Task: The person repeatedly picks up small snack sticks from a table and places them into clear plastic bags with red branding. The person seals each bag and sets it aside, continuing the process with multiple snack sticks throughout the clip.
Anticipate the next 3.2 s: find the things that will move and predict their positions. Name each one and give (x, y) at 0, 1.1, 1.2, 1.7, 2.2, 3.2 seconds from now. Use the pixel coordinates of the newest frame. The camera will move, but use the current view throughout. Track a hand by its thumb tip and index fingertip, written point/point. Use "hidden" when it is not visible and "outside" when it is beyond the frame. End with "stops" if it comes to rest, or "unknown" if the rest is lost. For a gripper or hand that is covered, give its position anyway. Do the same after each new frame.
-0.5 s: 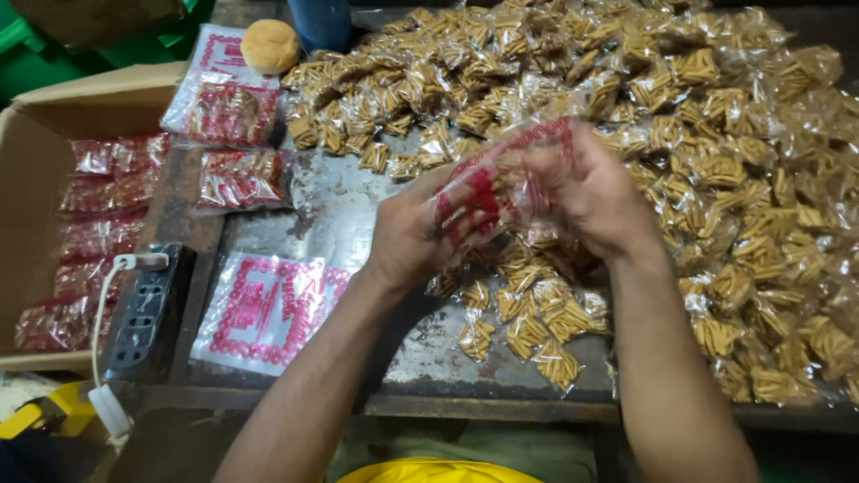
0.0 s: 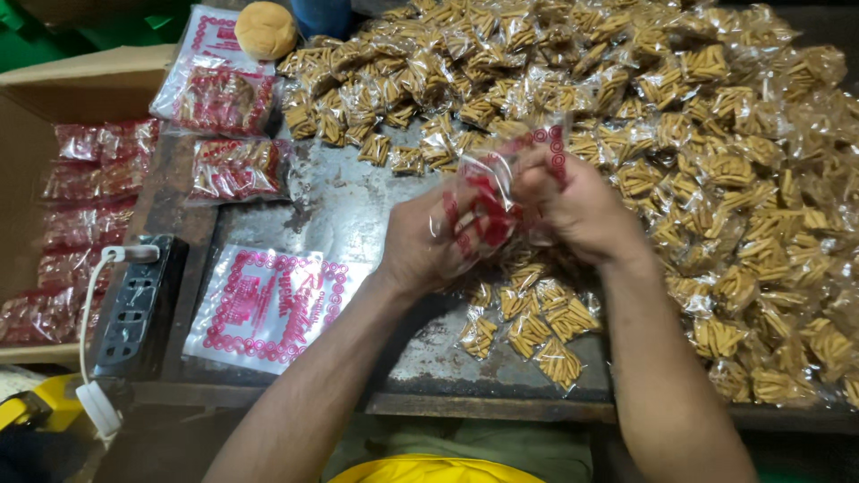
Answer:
left hand: (501, 222)/(495, 212) (528, 231)/(535, 210) (509, 245)/(507, 217) (519, 231)/(502, 198) (510, 235)/(522, 223) (509, 232)/(529, 225)
right hand: (533, 182)/(527, 180) (539, 172)/(498, 220) (540, 178)/(505, 204) (558, 169)/(500, 218) (568, 163)/(521, 207) (554, 164)/(518, 208)

